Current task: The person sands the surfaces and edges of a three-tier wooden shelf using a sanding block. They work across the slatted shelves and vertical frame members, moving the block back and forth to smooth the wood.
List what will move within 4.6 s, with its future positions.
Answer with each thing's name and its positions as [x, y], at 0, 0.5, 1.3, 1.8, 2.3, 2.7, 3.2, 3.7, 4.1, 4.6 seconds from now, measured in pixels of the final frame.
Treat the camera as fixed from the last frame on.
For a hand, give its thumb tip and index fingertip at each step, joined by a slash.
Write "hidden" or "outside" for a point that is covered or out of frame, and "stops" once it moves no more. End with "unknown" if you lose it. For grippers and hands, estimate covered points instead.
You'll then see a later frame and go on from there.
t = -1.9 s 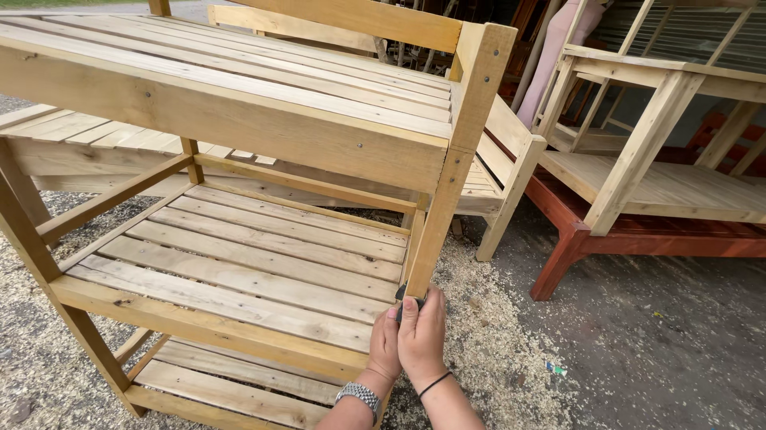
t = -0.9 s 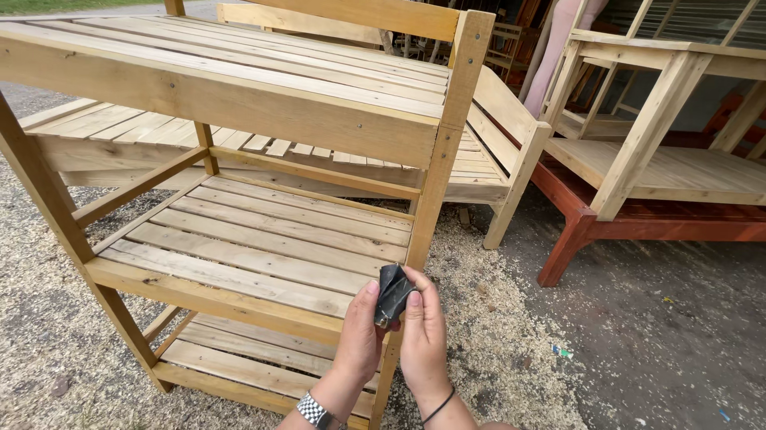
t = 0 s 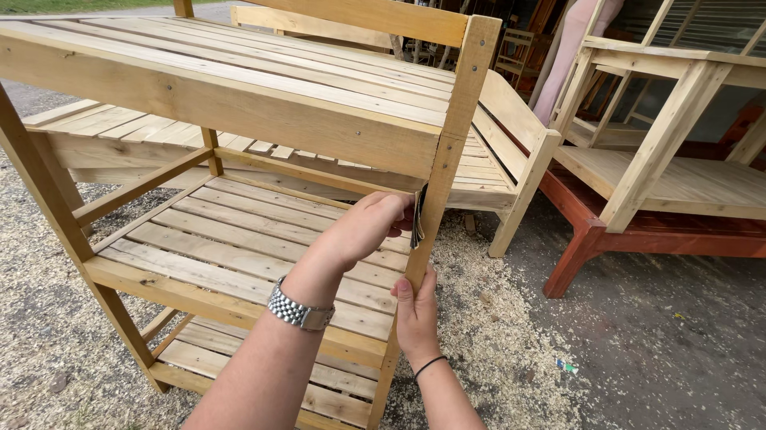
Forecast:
dark folded sandpaper block: [418, 215] [431, 217] [440, 210] [438, 213] [434, 209] [429, 222] [418, 259] [407, 263] [418, 219] [423, 206]
left hand: [404, 198]/[417, 214] [437, 207]/[434, 184] [437, 196]/[437, 200] [438, 202]/[435, 210] [432, 193]/[431, 199] [421, 201]/[427, 206] [414, 234]/[410, 238] [409, 246]/[410, 238] [417, 212]/[418, 206] [420, 200]/[427, 205]
right hand: [402, 279]/[407, 262] [404, 280]/[408, 268] [388, 285]/[399, 270] [389, 286]/[401, 270] [382, 286]/[398, 273] [380, 278]/[390, 274] [388, 267]/[391, 263] [385, 260]/[385, 262] [379, 269]/[391, 254] [382, 270]/[391, 267]

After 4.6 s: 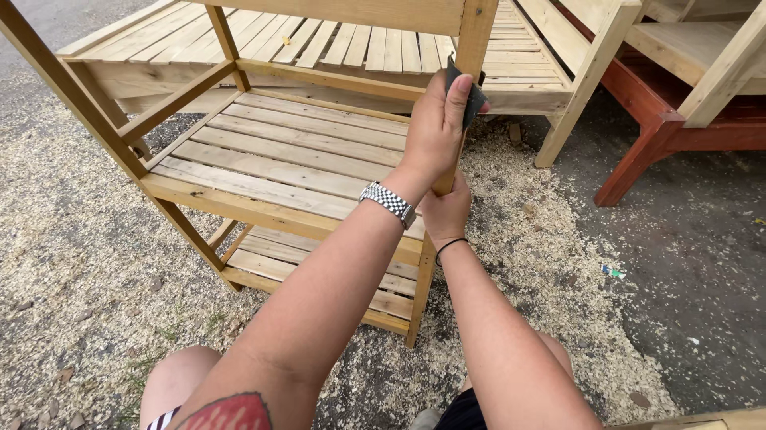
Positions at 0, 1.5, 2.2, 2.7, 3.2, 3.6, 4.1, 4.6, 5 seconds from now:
dark folded sandpaper block: [467, 92] [472, 73] [449, 168] [453, 159] [447, 204] [536, 127] [480, 94] [473, 125] [463, 146]
left hand: [464, 81]/[472, 91] [469, 57]/[472, 69] [457, 140]/[447, 150] [455, 135]/[447, 142] [419, 187]/[451, 181] [448, 109]/[478, 135] [453, 134]/[482, 160] [456, 145]/[480, 142] [439, 135]/[469, 126]
right hand: [421, 175]/[430, 172] [426, 180]/[429, 165] [435, 161]/[427, 166] [427, 168]/[429, 167] [453, 196]/[451, 190] [544, 129]/[560, 132] [492, 82]/[487, 57] [476, 119]/[477, 107] [455, 132]/[468, 109]

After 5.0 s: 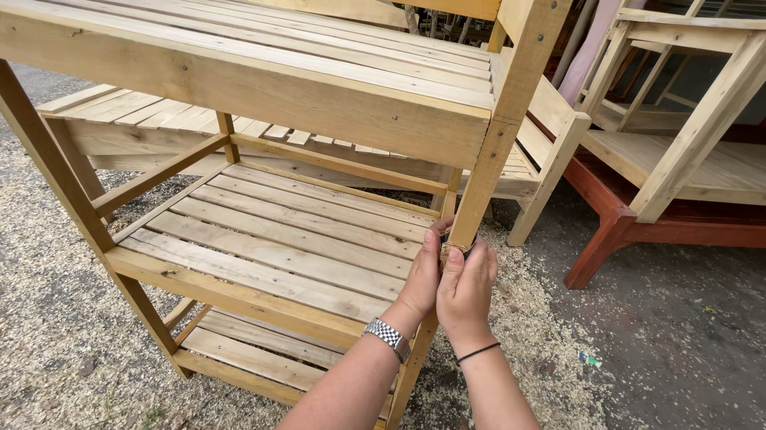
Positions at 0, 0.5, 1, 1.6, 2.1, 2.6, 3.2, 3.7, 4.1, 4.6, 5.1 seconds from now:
dark folded sandpaper block: [457, 248] [462, 250] [476, 226] [482, 192] [482, 294] [501, 253] [455, 259] [481, 206] [470, 225] [472, 200] [469, 224]
left hand: [430, 232]/[455, 221] [430, 271]/[435, 255] [382, 305]/[372, 280] [384, 317]/[370, 284] [378, 356]/[376, 285] [375, 350]/[376, 284] stops
right hand: [451, 236]/[460, 214] [450, 238]/[468, 220] [462, 219]/[481, 208] [476, 197]/[477, 196] [507, 292]/[487, 280] [507, 265]/[511, 242] [470, 263]/[449, 249] [491, 234]/[470, 220] [490, 241]/[464, 227] [494, 217]/[468, 207] [483, 245]/[460, 236]

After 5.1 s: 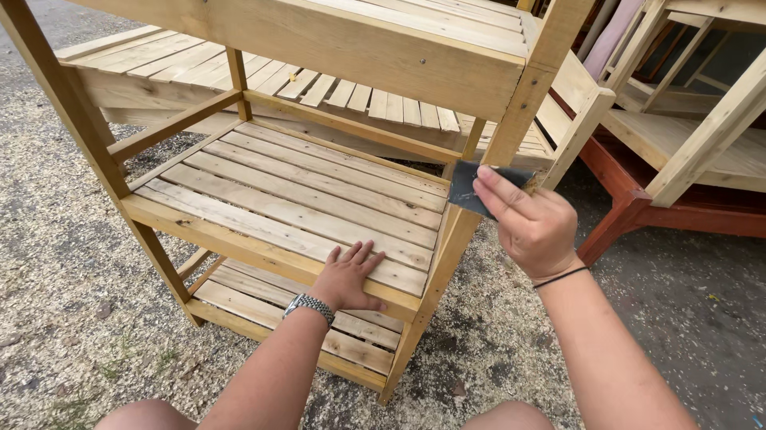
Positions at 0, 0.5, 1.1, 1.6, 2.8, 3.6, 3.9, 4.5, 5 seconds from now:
dark folded sandpaper block: [487, 190] [478, 202] [453, 245] [433, 290] [441, 268] [403, 275] [440, 247] [428, 286] [433, 279]
left hand: [384, 311]/[381, 252] [384, 312]/[382, 253] [389, 313]/[386, 253] [390, 311]/[387, 250] [389, 313]/[385, 254] [394, 259]/[408, 262] [431, 256]/[434, 230] [424, 296]/[429, 264] [426, 302]/[431, 267]
right hand: [500, 212]/[477, 202] [490, 217]/[474, 205] [469, 274]/[450, 252] [447, 313]/[429, 289] [458, 300]/[439, 277] [460, 289]/[448, 285] [492, 216]/[468, 210] [442, 246]/[426, 244] [453, 241]/[437, 257]

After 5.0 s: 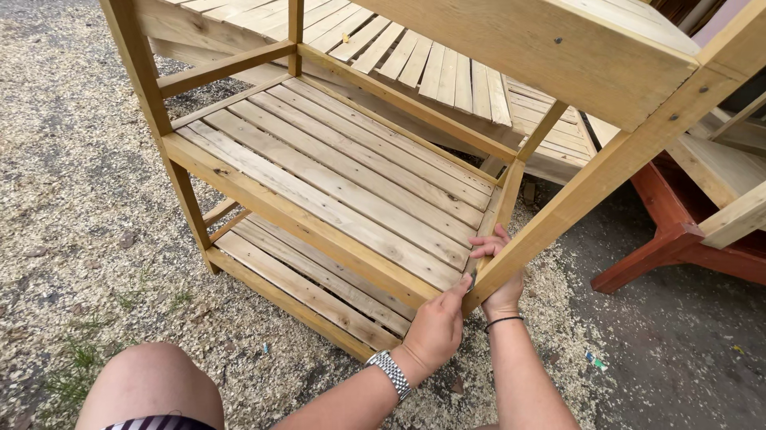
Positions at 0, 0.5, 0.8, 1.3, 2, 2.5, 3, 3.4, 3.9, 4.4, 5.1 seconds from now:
dark folded sandpaper block: [470, 283] [495, 255] [472, 276] [485, 254] [486, 263] [483, 276] [488, 277] [503, 257] [501, 254] [505, 241] [494, 276]
left hand: [458, 305]/[471, 269] [477, 288]/[488, 254] [464, 285]/[479, 257] [469, 273]/[485, 242] [470, 289]/[487, 247] [470, 293]/[491, 256] [478, 282]/[499, 250] [486, 273]/[515, 233] [488, 271]/[513, 235] [484, 259]/[512, 225] [501, 243]/[503, 209]
right hand: [496, 246]/[475, 259] [506, 244]/[492, 232] [507, 247]/[482, 242] [498, 247]/[471, 242] [499, 246]/[476, 233] [498, 244]/[473, 232] [493, 243]/[468, 240] [495, 243]/[474, 231] [491, 240]/[468, 231] [475, 241]/[472, 223] [492, 302]/[505, 280]

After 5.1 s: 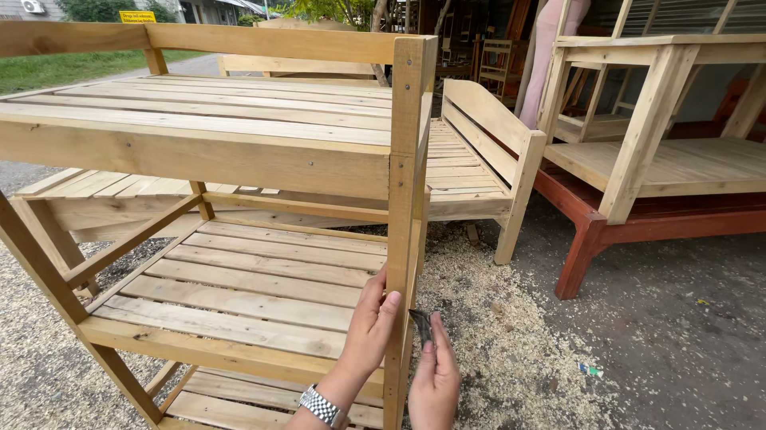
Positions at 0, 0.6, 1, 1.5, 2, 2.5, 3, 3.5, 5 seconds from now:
dark folded sandpaper block: [421, 325] [407, 279] [410, 287] [411, 276] [411, 259] [413, 227] [407, 235] [405, 231] [410, 284]
left hand: [395, 296]/[391, 266] [374, 289]/[381, 254] [385, 291]/[401, 273] [382, 294]/[405, 282] [381, 295]/[402, 273] [382, 293]/[402, 272] [389, 288]/[407, 270] [433, 302]/[424, 276] [389, 279]/[415, 274]
right hand: [428, 350]/[432, 324] [377, 323]/[410, 270] [405, 301]/[407, 289] [408, 276]/[404, 270] [411, 260]/[408, 261] [412, 232]/[413, 232] [393, 248]/[392, 236] [399, 249]/[395, 228] [394, 297]/[392, 284]

